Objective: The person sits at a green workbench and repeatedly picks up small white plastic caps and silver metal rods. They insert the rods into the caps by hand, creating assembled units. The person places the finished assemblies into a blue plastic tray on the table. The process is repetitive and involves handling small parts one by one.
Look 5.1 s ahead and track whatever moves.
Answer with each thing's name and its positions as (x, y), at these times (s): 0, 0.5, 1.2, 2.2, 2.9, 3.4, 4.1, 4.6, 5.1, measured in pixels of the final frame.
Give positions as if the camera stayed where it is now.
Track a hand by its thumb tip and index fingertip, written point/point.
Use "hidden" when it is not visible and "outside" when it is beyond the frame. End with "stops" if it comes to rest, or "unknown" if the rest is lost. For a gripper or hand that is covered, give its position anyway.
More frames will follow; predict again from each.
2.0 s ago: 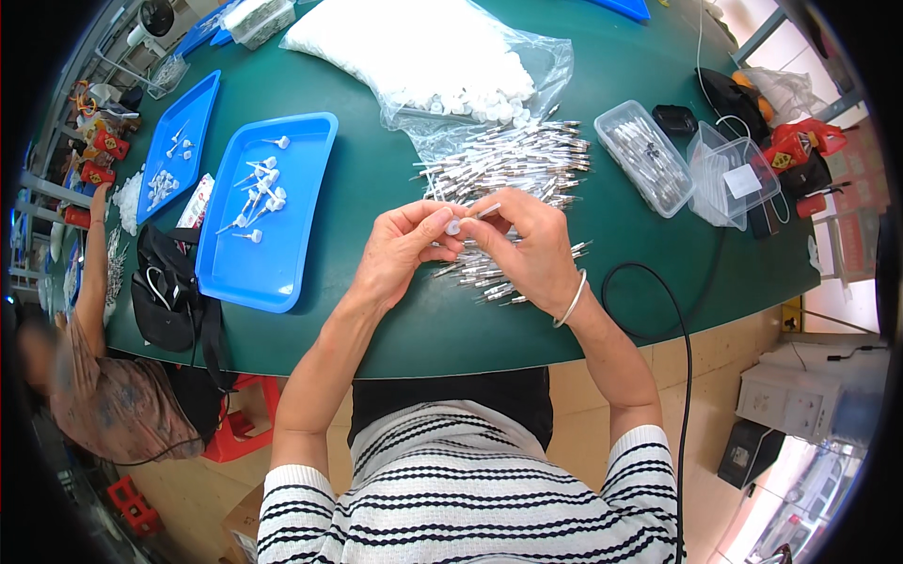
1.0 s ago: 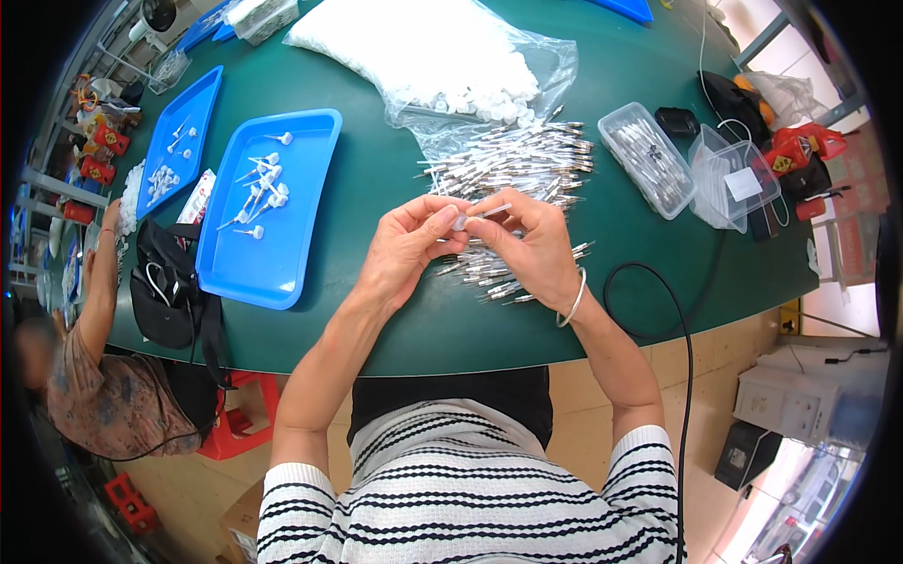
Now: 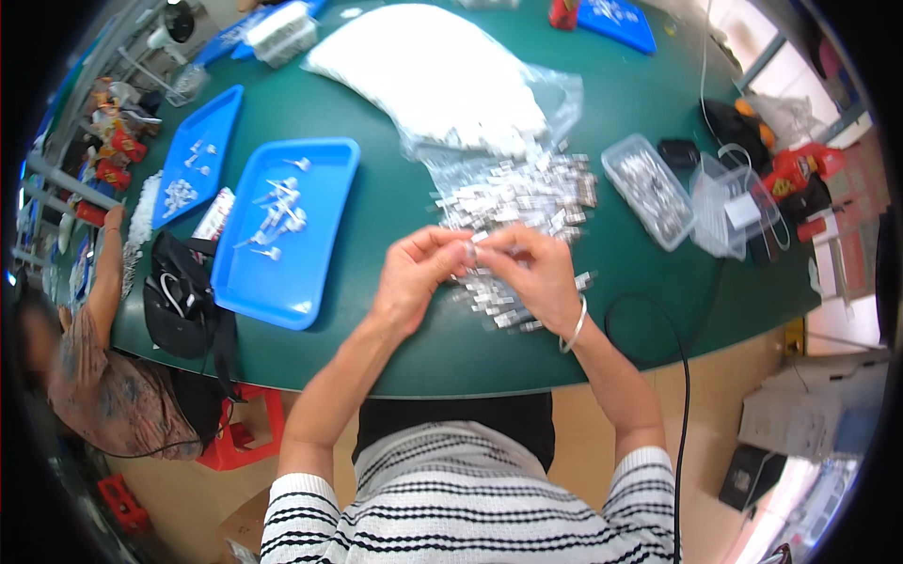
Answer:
silver metal rod: (494, 252) (493, 254) (487, 260) (489, 274) (487, 272) (487, 272) (483, 269) (486, 255) (487, 255)
left hand: (460, 248)/(467, 238) (475, 261)/(476, 234) (471, 265)/(473, 244) (473, 277)/(475, 260) (469, 275)/(472, 256) (468, 272)/(472, 257) (461, 257)/(466, 251) (462, 257)/(454, 245) (454, 256)/(450, 247)
right hand: (485, 256)/(483, 247) (492, 258)/(492, 252) (487, 263)/(491, 260) (487, 272)/(481, 273) (488, 269)/(481, 277) (487, 267)/(474, 274) (485, 264)/(475, 265) (486, 259)/(482, 255) (483, 261)/(485, 251)

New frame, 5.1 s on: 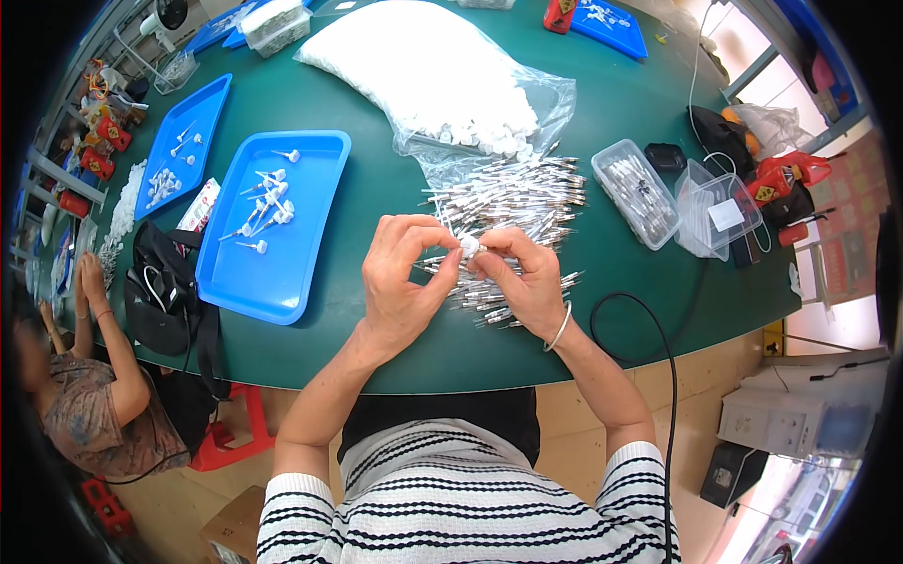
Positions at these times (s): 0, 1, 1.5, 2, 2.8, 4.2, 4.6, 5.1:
white plastic cap: (470, 247) (470, 248) (470, 251) (472, 252) (471, 250) (282, 225) (276, 233) (276, 233)
silver metal rod: (483, 251) (484, 251) (490, 254) (494, 253) (494, 255) hidden (259, 232) (259, 232)
white plastic cap: hidden hidden hidden hidden hidden (412, 292) (410, 292) (465, 244)
silver metal rod: (514, 323) (514, 323) (514, 323) (514, 323) (514, 323) (514, 323) (522, 330) (491, 240)
left hand: (450, 251)/(448, 242) (450, 257)/(447, 247) (455, 253)/(454, 250) (446, 238)/(459, 250) (458, 251)/(452, 253) (297, 235)/(291, 229) (408, 300)/(412, 282) (462, 247)/(469, 228)
right hand: (478, 257)/(480, 247) (479, 257)/(481, 246) (480, 261)/(480, 248) (481, 262)/(481, 249) (481, 261)/(481, 250) (549, 311)/(546, 303) (529, 327)/(530, 320) (504, 242)/(506, 233)

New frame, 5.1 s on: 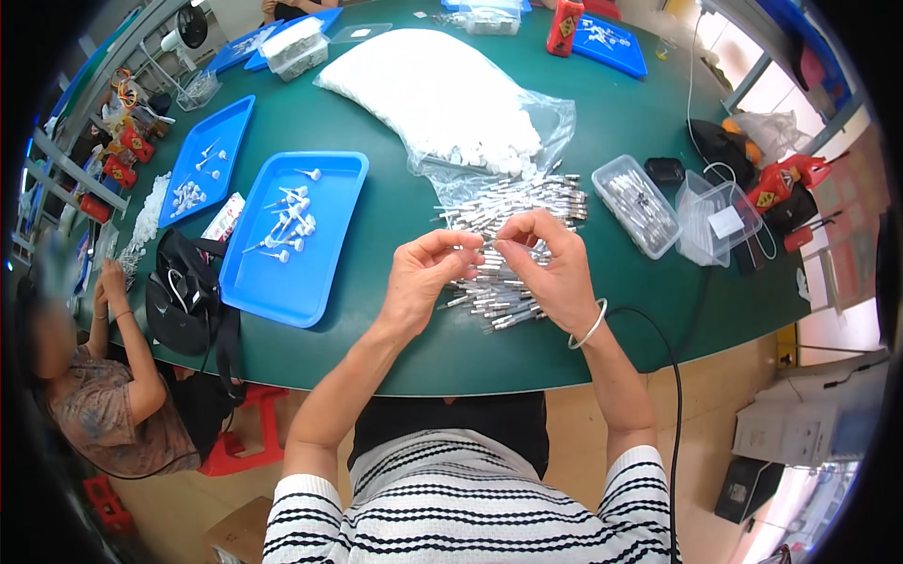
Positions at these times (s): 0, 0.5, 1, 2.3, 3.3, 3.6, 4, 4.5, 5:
white plastic cap: (473, 254) (470, 240) (474, 237) (456, 235) (465, 244) stops
silver metal rod: (494, 245) (483, 238) (494, 248) (478, 251) (508, 241) (511, 240) (512, 238) (507, 246) (505, 247)
left hand: (470, 257)/(477, 240) (464, 237)/(469, 232) (460, 238)/(465, 236) (443, 232)/(452, 239) (450, 241)/(463, 234) (456, 247)/(461, 232) (460, 251)/(471, 233) stops
right hand: (507, 251)/(509, 242) (490, 253)/(492, 242) (485, 259)/(489, 244) (484, 264)/(488, 251) (498, 250)/(499, 239) (499, 249)/(501, 240) (501, 247)/(503, 237) (494, 255)/(499, 243) (491, 256)/(499, 244)

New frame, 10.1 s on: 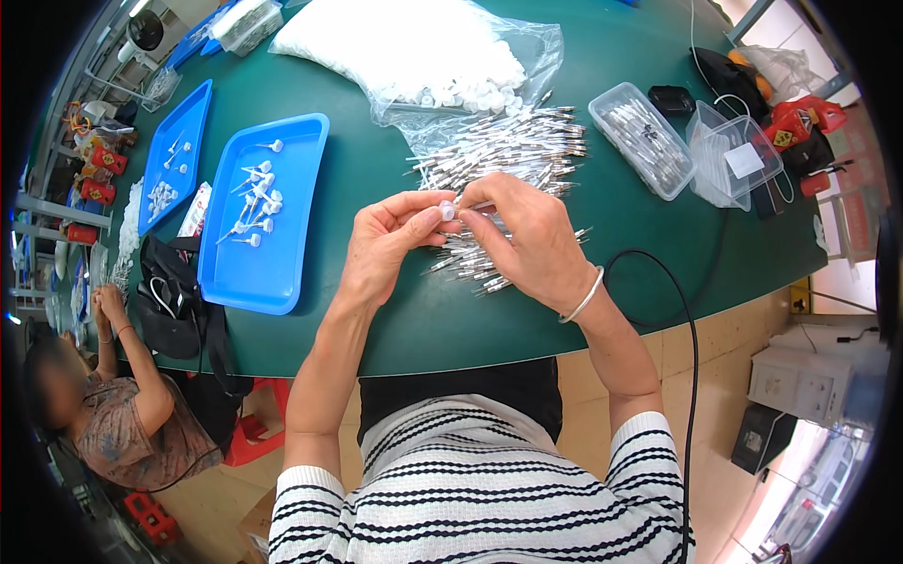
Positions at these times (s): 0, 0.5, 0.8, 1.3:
left hand: (438, 210)/(449, 197) (439, 212)/(450, 197) (435, 210)/(444, 191) (441, 219)/(437, 183)

